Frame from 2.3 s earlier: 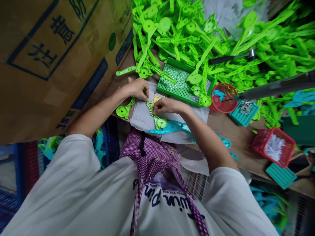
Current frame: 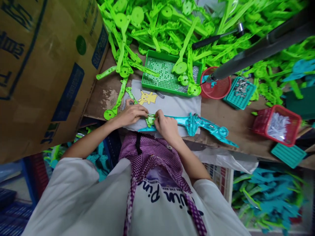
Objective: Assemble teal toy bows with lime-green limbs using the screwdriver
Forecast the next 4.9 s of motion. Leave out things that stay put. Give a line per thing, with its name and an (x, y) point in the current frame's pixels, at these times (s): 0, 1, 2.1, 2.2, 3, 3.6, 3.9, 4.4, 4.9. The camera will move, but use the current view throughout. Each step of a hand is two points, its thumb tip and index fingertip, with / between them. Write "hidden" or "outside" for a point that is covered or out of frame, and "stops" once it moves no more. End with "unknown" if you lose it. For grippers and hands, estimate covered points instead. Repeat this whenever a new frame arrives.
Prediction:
lime-green limb half, ribbed inner side: (148, 119) (149, 121) (150, 122) (150, 122) (150, 121) (142, 111) (142, 111) (140, 110) (139, 108)
left hand: (142, 115)/(148, 119) (147, 115)/(156, 120) (153, 115)/(157, 121) (153, 116)/(157, 121) (151, 114)/(158, 120) (135, 114)/(137, 103) (135, 111)/(136, 109) (137, 112)/(138, 110) (141, 112)/(142, 109)
right hand: (157, 119)/(157, 116) (168, 121)/(166, 121) (170, 119)/(168, 120) (171, 119)/(170, 120) (180, 118)/(180, 120) (158, 120)/(155, 118) (150, 110)/(148, 108) (146, 116)/(142, 114) (147, 115)/(144, 115)

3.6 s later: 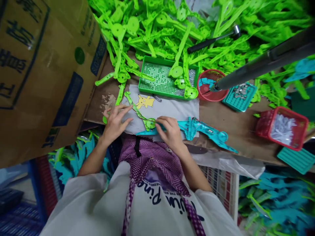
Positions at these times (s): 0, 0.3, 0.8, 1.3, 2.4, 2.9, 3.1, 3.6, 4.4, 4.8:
lime-green limb half, ribbed inner side: (139, 115) (139, 115) (138, 114) (137, 111) (137, 109) (140, 103) (140, 104) stops
left hand: (132, 117)/(134, 107) (133, 115)/(133, 112) (134, 116)/(136, 113) (138, 116)/(139, 113) (136, 108)/(136, 109) (140, 106)/(139, 107) (140, 103)/(141, 104) (173, 15)/(175, 11) outside (165, 4)/outside
right hand: (154, 124)/(152, 121) (147, 114)/(145, 112) (144, 120)/(140, 117) (144, 119)/(141, 118) (144, 119)/(138, 111) (146, 118)/(141, 110) stops

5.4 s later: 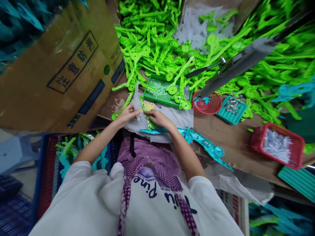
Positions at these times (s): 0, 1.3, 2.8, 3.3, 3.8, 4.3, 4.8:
lime-green limb half, ribbed inner side: (146, 114) (142, 109) (142, 112) (144, 116) (145, 116) (146, 117) (147, 120)
translucent plastic limb insert: (137, 102) (134, 102) (129, 115) (136, 112) (141, 117) (141, 114) (142, 116)
left hand: (141, 113)/(137, 110) (139, 114)/(138, 113) (138, 125)/(132, 121) (143, 120)/(139, 117) (147, 123)/(140, 113) (147, 121)/(137, 108) (147, 122)/(138, 109)

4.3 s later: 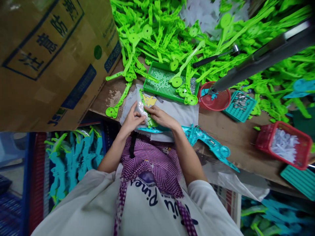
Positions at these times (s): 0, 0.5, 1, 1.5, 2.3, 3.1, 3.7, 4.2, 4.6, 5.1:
lime-green limb half, ribbed inner side: (147, 113) (149, 116) (146, 113) (144, 106) (140, 106) (142, 112) (140, 105) (140, 103) (141, 106) (142, 108)
left hand: (147, 116)/(136, 101) (147, 118)/(137, 102) (145, 119)/(139, 105) (140, 109)/(142, 101) (140, 110)/(141, 102) (129, 88)/(130, 82) (139, 111)/(140, 106) (140, 111)/(142, 107) (141, 110)/(141, 107) (143, 112)/(142, 106)
right hand: (151, 115)/(141, 107) (151, 115)/(141, 108) (148, 117)/(141, 111) (144, 120)/(141, 111) (144, 120)/(141, 111) (141, 91)/(138, 88) (143, 108)/(140, 101) (145, 109)/(141, 102) stops

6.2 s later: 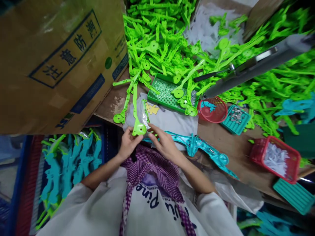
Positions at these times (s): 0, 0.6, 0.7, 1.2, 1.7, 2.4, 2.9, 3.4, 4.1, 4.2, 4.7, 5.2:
lime-green limb half, smooth cover: (136, 118) (150, 122) (149, 122) (148, 121) (148, 121) (150, 122) stops
gray electric screwdriver: (253, 68) (253, 68) (253, 68) (253, 68) (253, 68) (253, 68) (253, 68) (256, 73) (192, 64) (192, 64) (208, 57) (161, 70)
left hand: (144, 135)/(137, 133) (138, 101)/(139, 101) (140, 104)/(141, 103) (144, 109)/(146, 105) (145, 110)/(146, 108) (148, 113)/(148, 107) stops
right hand: (149, 136)/(145, 126) (160, 133)/(157, 129) (157, 132)/(155, 129) (156, 131)/(154, 127) (150, 140)/(146, 132) (157, 140)/(151, 131) (154, 146)/(152, 131) (241, 69)/(231, 64) (182, 62)/(172, 72) (184, 63)/(172, 72) (203, 58)/(179, 64) (151, 73)/(142, 75)

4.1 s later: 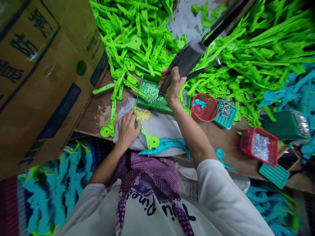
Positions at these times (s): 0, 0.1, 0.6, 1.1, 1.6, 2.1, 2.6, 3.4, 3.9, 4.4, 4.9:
gray electric screwdriver: (183, 66) (183, 65) (203, 59) (148, 75) (133, 76) (195, 57) (175, 70) (192, 100) (167, 115) (181, 92) (194, 68)
left hand: (139, 121)/(139, 113) (139, 121)/(138, 114) (139, 121)/(139, 113) (138, 121)/(138, 114) (138, 122)/(138, 113) (138, 121)/(138, 114) (139, 121)/(138, 114) (142, 140)/(147, 129) (140, 141)/(145, 132) (139, 138)/(145, 131) (138, 137)/(146, 123)
right hand: (172, 64)/(161, 74) (174, 64)/(161, 74) (199, 61)/(169, 66) (137, 79)/(126, 80) (120, 85)/(125, 93) (171, 64)/(152, 68) (165, 74)/(154, 78) (186, 110)/(159, 102) (154, 124)/(143, 118) unknown

